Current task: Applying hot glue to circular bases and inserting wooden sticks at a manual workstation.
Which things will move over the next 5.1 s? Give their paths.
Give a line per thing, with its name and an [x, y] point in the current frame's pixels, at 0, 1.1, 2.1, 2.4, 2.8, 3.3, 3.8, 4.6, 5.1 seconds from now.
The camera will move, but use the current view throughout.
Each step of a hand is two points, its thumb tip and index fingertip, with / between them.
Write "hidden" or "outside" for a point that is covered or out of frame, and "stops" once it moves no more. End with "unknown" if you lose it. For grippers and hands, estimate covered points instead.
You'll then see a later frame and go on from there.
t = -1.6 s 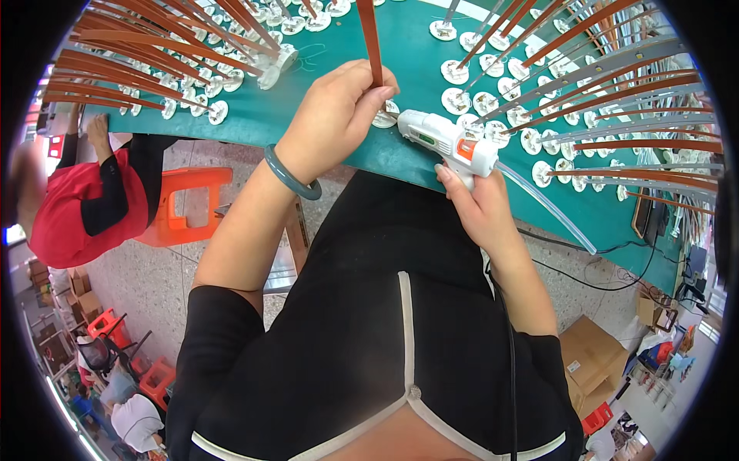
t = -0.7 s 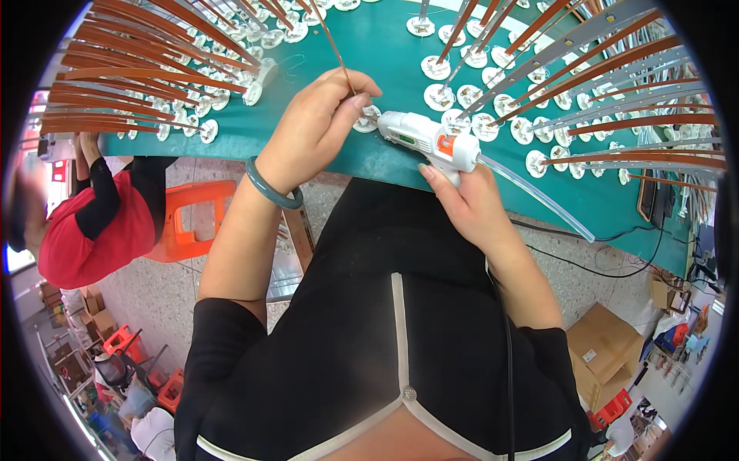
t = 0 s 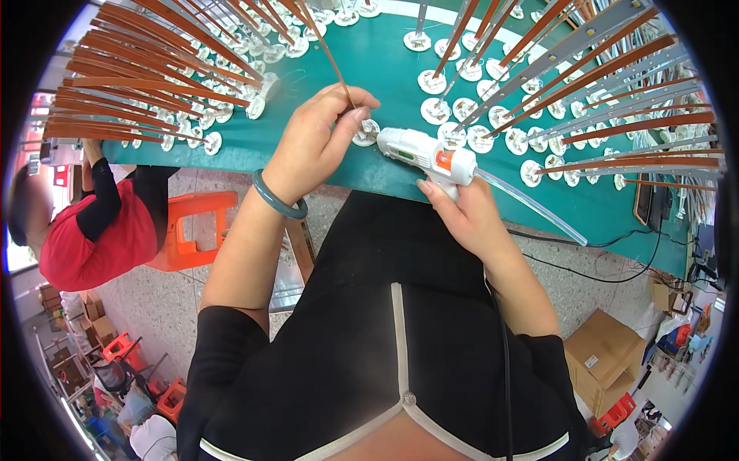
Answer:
white hot glue gun: [427, 156] [433, 159] [519, 176] [519, 176] [510, 182] [504, 182] [445, 177] [426, 160] [429, 160]
brown and grey strip on round white base: [330, 58] hidden outside [421, 0] [423, 18] stops
brown and grey strip on round white base: hidden hidden hidden hidden hidden outside [351, 58] [363, 58] [352, 60]
right hand: [425, 185]/[427, 168] [428, 189]/[431, 172] [514, 205]/[495, 178] [515, 208]/[491, 181] [506, 214]/[481, 182] [497, 213]/[478, 179] [439, 205]/[439, 186] [422, 187]/[426, 168] [423, 188]/[426, 174]

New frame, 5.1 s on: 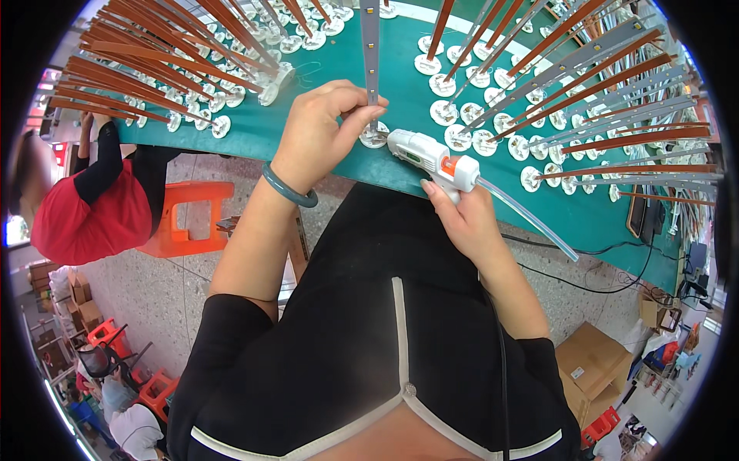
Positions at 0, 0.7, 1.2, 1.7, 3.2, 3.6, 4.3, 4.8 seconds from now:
white hot glue gun: [434, 159] [449, 159] [440, 160] [438, 160] [436, 163] [439, 161] [441, 164] [457, 167]
brown and grey strip on round white base: [371, 55] [348, 52] [356, 56] [375, 58] [367, 61] [357, 59] [343, 61] [323, 60]
right hand: [427, 185]/[430, 172] [439, 185]/[434, 172] [433, 186]/[434, 173] [429, 187]/[434, 172] [429, 191]/[435, 176] [431, 190]/[436, 179] [432, 192]/[441, 181] [455, 193]/[447, 181]

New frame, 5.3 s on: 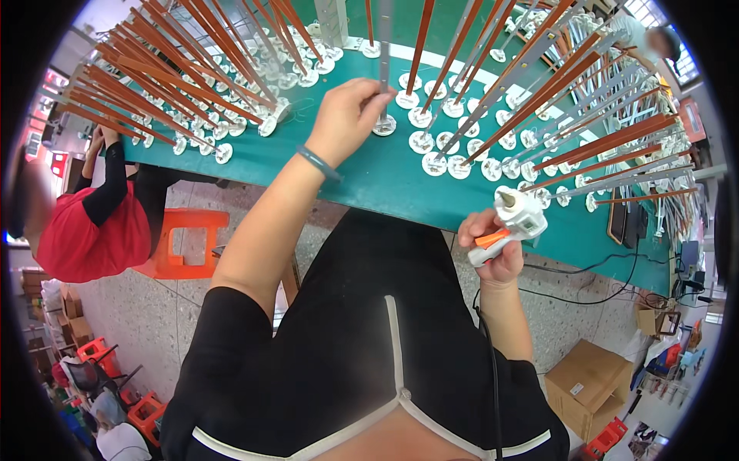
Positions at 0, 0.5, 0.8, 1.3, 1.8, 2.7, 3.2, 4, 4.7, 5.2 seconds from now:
white hot glue gun: [517, 218] [504, 212] [505, 210] [502, 211] [482, 208] [410, 194] stops
brown and grey strip on round white base: [385, 55] [404, 46] [406, 48] [397, 67] stops
brown and grey strip on round white base: hidden hidden hidden [290, 17] [315, 61] [346, 100] [347, 99] [348, 96] [325, 84] [355, 92]
left hand: [383, 96]/[386, 91] [399, 90]/[400, 81] [392, 98]/[390, 80] [331, 35]/[303, 38] [344, 108]/[342, 104] [359, 158]/[357, 150] [356, 161]/[355, 152] [357, 160]/[358, 152] [349, 156]/[361, 150] [357, 158]/[371, 150]
right hand: [516, 244]/[488, 214] [501, 238]/[477, 206] [500, 237]/[477, 206] [495, 239]/[476, 206] [477, 233]/[463, 203] [408, 216]/[411, 200] [408, 214]/[412, 204] [409, 214]/[415, 203] [417, 217]/[418, 201] [411, 218]/[416, 206]

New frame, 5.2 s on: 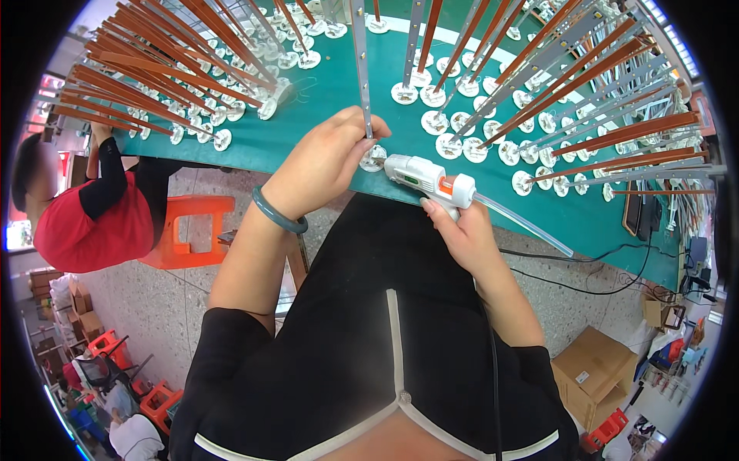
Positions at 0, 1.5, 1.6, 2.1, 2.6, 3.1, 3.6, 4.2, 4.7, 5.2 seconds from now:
white hot glue gun: [430, 181] [430, 174] [431, 174] [459, 177] [522, 184] [522, 188] [512, 191] [490, 196] [479, 198] [443, 190]
brown and grey strip on round white base: [363, 69] [354, 72] [354, 72] [343, 70] [421, 36] [419, 57] stops
brown and grey strip on round white base: [293, 25] [293, 25] [293, 25] [293, 25] [293, 25] [293, 25] [283, 2] [307, 46] [336, 60] [366, 72]
left hand: [366, 141]/[381, 132] [365, 140]/[379, 133] [364, 140]/[380, 131] [365, 137]/[373, 131] [407, 89]/[409, 81] [383, 94]/[371, 63] [322, 33]/[305, 22] [346, 119]/[359, 85] [353, 119]/[346, 81] [367, 135]/[364, 128]
right hand: [425, 205]/[429, 191] [424, 198]/[427, 189] [424, 197]/[427, 189] [450, 202]/[443, 189] [522, 209]/[500, 186] [521, 216]/[498, 190] [508, 217]/[489, 186] [482, 223]/[474, 185] [468, 222]/[468, 189] [434, 213]/[437, 201]

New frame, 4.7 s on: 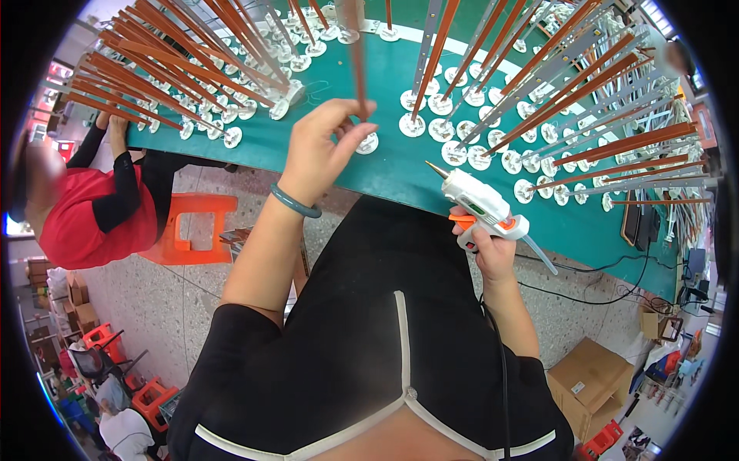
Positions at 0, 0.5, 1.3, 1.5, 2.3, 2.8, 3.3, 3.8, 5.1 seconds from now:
white hot glue gun: [482, 204] [447, 196] [426, 179] [428, 179] [430, 181] [429, 181] [429, 183] [429, 184] [534, 195]
brown and grey strip on round white base: [358, 63] [386, 75] [380, 78] [379, 77] [349, 78] [339, 78] [341, 78] [344, 77] [467, 72]
left hand: [364, 122]/[359, 85] [376, 139]/[374, 132] [375, 141]/[374, 135] [375, 142]/[374, 135] [371, 149]/[378, 143] [369, 150]/[376, 145] [369, 148]/[376, 145] [369, 146]/[374, 144] [438, 141]/[434, 130]
right hand: [471, 227]/[472, 195] [439, 217]/[442, 206] [420, 200]/[428, 187] [420, 201]/[429, 188] [424, 201]/[431, 188] [423, 201]/[434, 190] [423, 203]/[434, 192] [423, 204]/[436, 194] [529, 221]/[511, 198]

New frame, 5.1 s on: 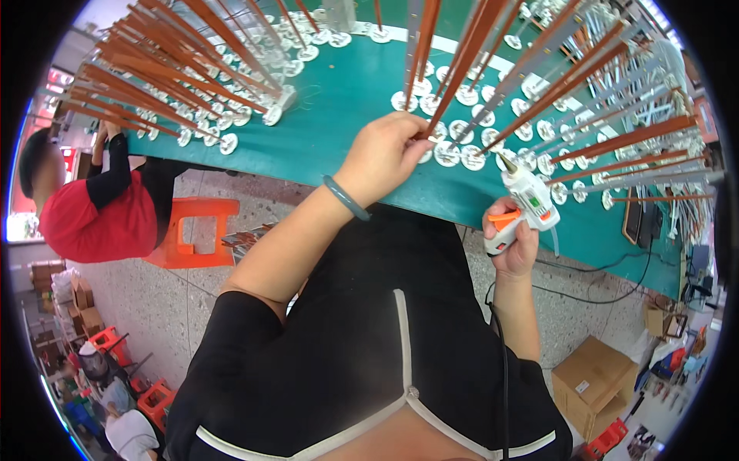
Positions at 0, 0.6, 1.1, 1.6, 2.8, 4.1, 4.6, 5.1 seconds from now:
white hot glue gun: [529, 196] [535, 207] [516, 215] [427, 199] [416, 184] stops
brown and grey strip on round white base: [457, 71] [477, 77] stops
brown and grey strip on round white base: hidden outside [309, 21] [366, 77] [358, 77] [336, 81] stops
left hand: [430, 143]/[426, 132] [349, 21]/[333, 13] [345, 59]/[339, 56] [366, 149]/[368, 139] [362, 147]/[366, 140] [354, 151]/[365, 142] stops
right hand: [524, 223]/[506, 199] [528, 233]/[512, 209] [513, 241]/[494, 205] [421, 221]/[424, 208] [412, 203]/[421, 195] [411, 202]/[418, 189] [409, 203]/[416, 189] [411, 205]/[419, 195]

